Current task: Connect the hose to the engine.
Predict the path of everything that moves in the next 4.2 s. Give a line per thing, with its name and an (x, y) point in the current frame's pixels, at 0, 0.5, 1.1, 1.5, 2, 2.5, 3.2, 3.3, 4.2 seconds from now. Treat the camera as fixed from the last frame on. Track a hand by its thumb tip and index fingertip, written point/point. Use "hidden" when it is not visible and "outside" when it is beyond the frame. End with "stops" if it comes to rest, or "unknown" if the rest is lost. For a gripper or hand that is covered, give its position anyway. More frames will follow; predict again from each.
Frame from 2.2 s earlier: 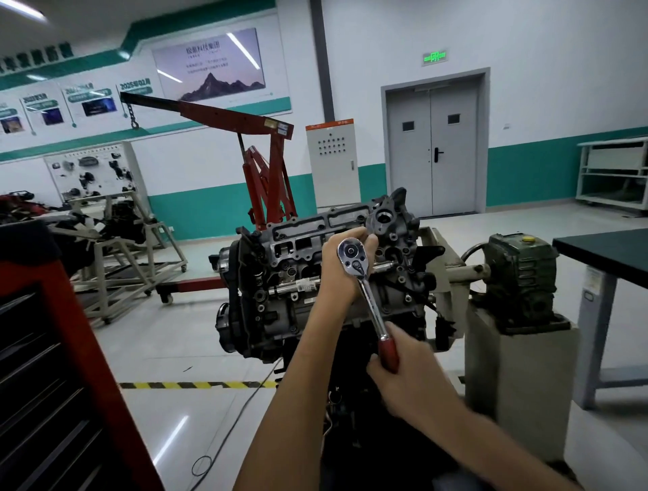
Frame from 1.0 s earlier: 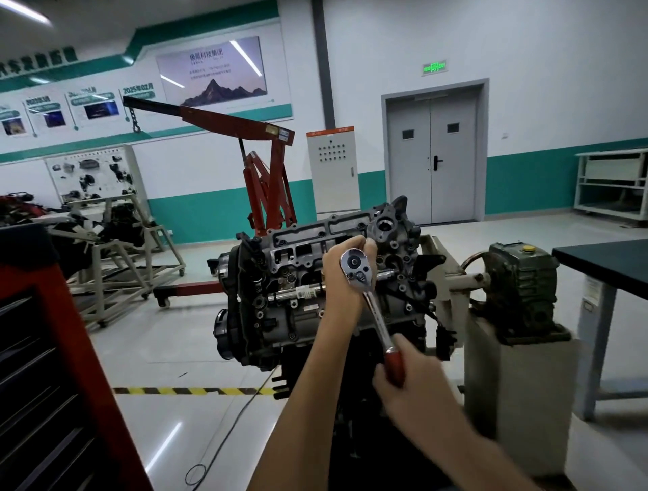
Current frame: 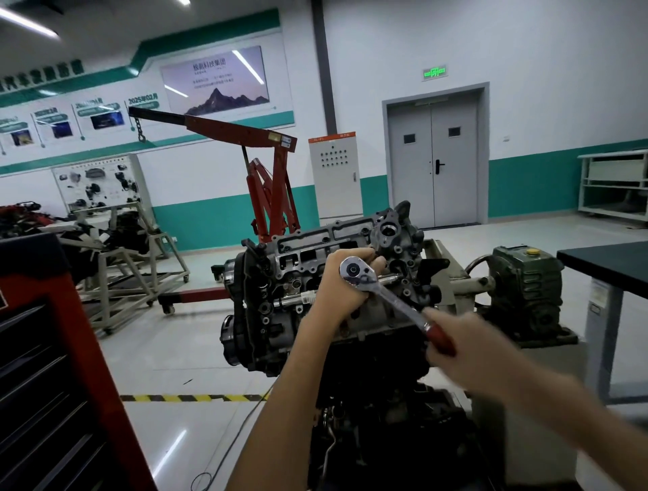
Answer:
chrome ratchet wrench with red handle: (399, 304) (381, 321) (393, 315) (422, 281) (401, 306) (375, 326) (375, 323) (388, 318) (414, 287)
left hand: (382, 258)/(366, 281) (381, 246)/(376, 270) (386, 248)/(382, 269) (392, 261)/(374, 276) (386, 256)/(366, 272) (383, 250)/(374, 268) (381, 246)/(376, 267) (384, 252)/(372, 271) (386, 260)/(375, 277)
right hand: (422, 351)/(422, 344) (368, 377)/(375, 368) (387, 369)/(392, 362) (457, 305)/(453, 292) (419, 360)/(419, 356) (354, 383)/(360, 375) (358, 384)/(361, 378) (394, 379)/(397, 376) (450, 316)/(449, 304)

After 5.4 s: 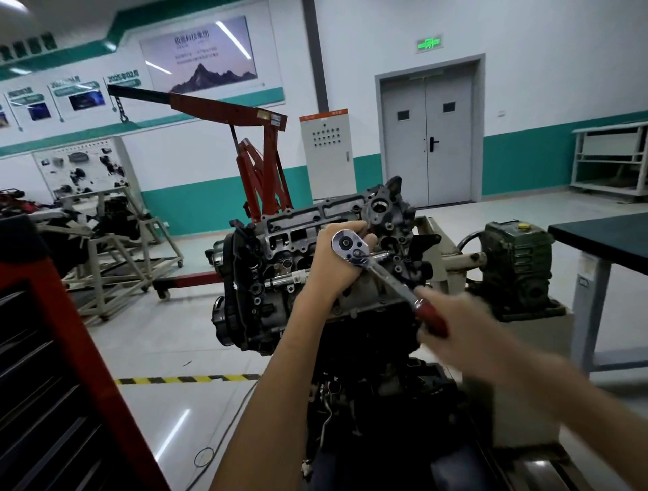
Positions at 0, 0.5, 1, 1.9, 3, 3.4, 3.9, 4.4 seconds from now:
chrome ratchet wrench with red handle: (391, 282) (366, 302) (394, 281) (370, 303) (395, 274) (381, 289) (367, 309) (394, 282)
left hand: (372, 236)/(355, 254) (373, 227)/(366, 246) (370, 229)/(362, 248) (374, 227)/(367, 243) (364, 232)/(358, 255) (366, 236)/(352, 251) (369, 230)/(360, 247) (368, 233)/(356, 252)
right hand: (416, 331)/(408, 315) (350, 362)/(359, 360) (416, 329)/(412, 315) (352, 366)/(360, 359) (434, 308)/(425, 294) (408, 336)/(397, 313) (351, 371)/(362, 367) (425, 326)/(417, 308)

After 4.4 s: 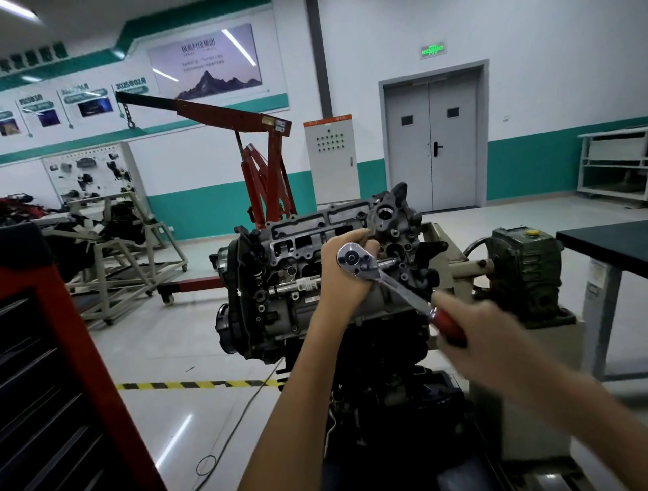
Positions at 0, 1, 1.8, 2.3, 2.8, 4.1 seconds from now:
chrome ratchet wrench with red handle: (402, 292) (369, 312) (395, 294) (367, 317) (402, 298) (419, 268)
right hand: (433, 337)/(425, 319) (368, 363)/(379, 370) (423, 341)/(417, 337) (350, 378)/(357, 379) (420, 346)/(416, 335) (460, 288)/(448, 277)

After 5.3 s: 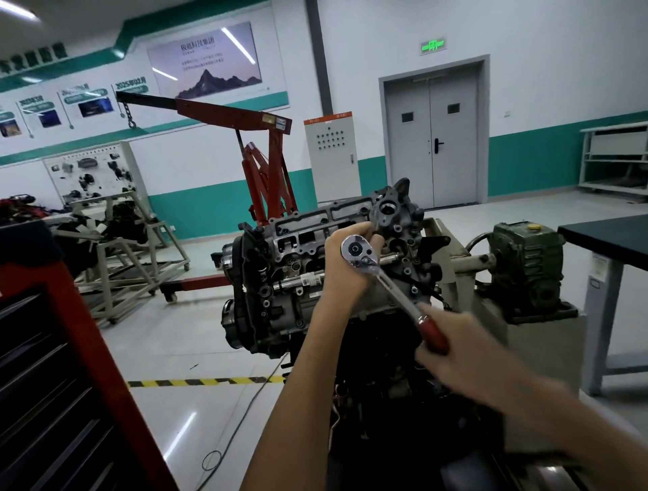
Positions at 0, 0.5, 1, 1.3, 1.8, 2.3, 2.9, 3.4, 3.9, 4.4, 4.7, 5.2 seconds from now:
chrome ratchet wrench with red handle: (396, 292) (381, 309) (416, 278) (378, 313) (408, 291) (429, 262) (403, 296) (388, 310) (423, 273) (403, 293) (417, 282) (409, 277)
left hand: (380, 237)/(372, 255) (383, 232)/(377, 248) (386, 236)/(372, 257) (381, 237)/(374, 252) (383, 235)/(375, 256) (393, 247)/(384, 261) (384, 243)/(373, 260) (383, 237)/(375, 255) (384, 247)/(376, 263) (379, 248)/(365, 262) (387, 235)/(376, 256) (377, 250)/(365, 263)
right hand: (415, 351)/(413, 340) (363, 371)/(372, 369) (451, 313)/(444, 300) (365, 373)/(370, 367) (430, 342)/(426, 332) (467, 290)/(454, 284) (426, 348)/(425, 343) (379, 366)/(384, 356) (460, 300)/(450, 287) (431, 345)/(428, 338) (447, 326)/(439, 306) (446, 319)/(434, 310)

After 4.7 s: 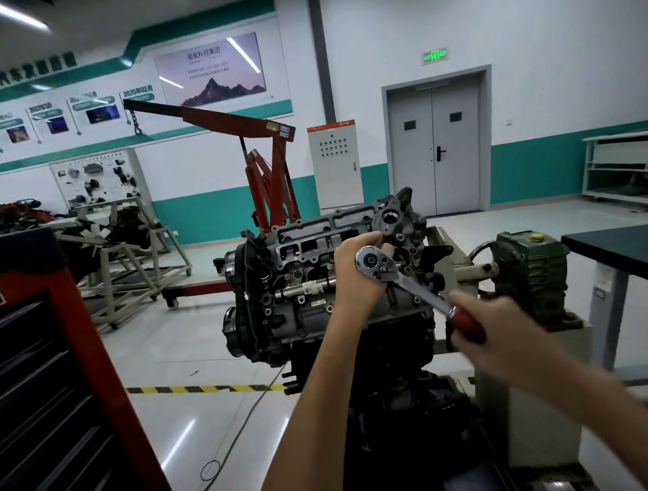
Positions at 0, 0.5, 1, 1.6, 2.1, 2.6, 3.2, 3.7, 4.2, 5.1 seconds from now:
chrome ratchet wrench with red handle: (420, 293) (412, 288) (385, 324) (392, 320) (431, 284) (423, 293) (397, 318) (391, 324) (431, 285) (392, 323)
left hand: (390, 245)/(378, 267) (379, 260)/(368, 273) (386, 244)/(380, 262) (389, 244)/(380, 261) (393, 254)/(385, 266) (391, 258)/(378, 273) (389, 250)/(380, 263) (388, 250)/(381, 264) (390, 261)/(384, 273) (382, 246)/(377, 264)
right hand: (450, 337)/(443, 317) (449, 331)/(438, 322) (372, 387)/(376, 378) (385, 378)/(394, 372) (470, 319)/(459, 305) (459, 338)/(453, 327) (405, 380)/(405, 370) (385, 390)/(393, 381) (471, 316)/(456, 300) (394, 381)/(399, 374)

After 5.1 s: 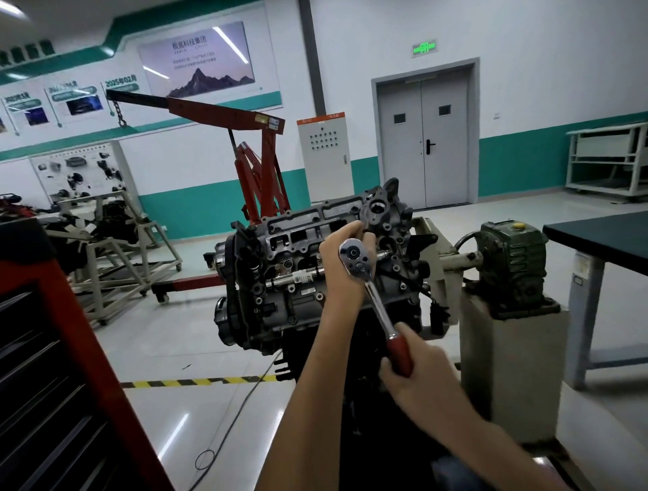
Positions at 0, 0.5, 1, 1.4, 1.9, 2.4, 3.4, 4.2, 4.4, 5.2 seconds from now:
chrome ratchet wrench with red handle: (378, 306) (415, 266) (398, 285) (375, 309) (409, 272) (401, 274) (390, 298) (372, 307) (384, 302) (404, 283)
left hand: (368, 233)/(363, 250) (377, 243)/(372, 258) (374, 242)/(359, 257) (368, 233)/(364, 250) (376, 240)/(364, 254) (372, 243)/(357, 255) (370, 234)/(365, 252) (371, 236)/(368, 248) (373, 242)/(369, 250) (376, 249)/(365, 260)
right hand: (379, 360)/(384, 352) (456, 293)/(441, 275) (426, 332)/(422, 323) (369, 367)/(377, 363) (446, 302)/(436, 287) (436, 320)/(429, 317) (404, 348)/(401, 337) (361, 366)/(369, 366) (396, 358)/(393, 345) (436, 328)/(432, 320)

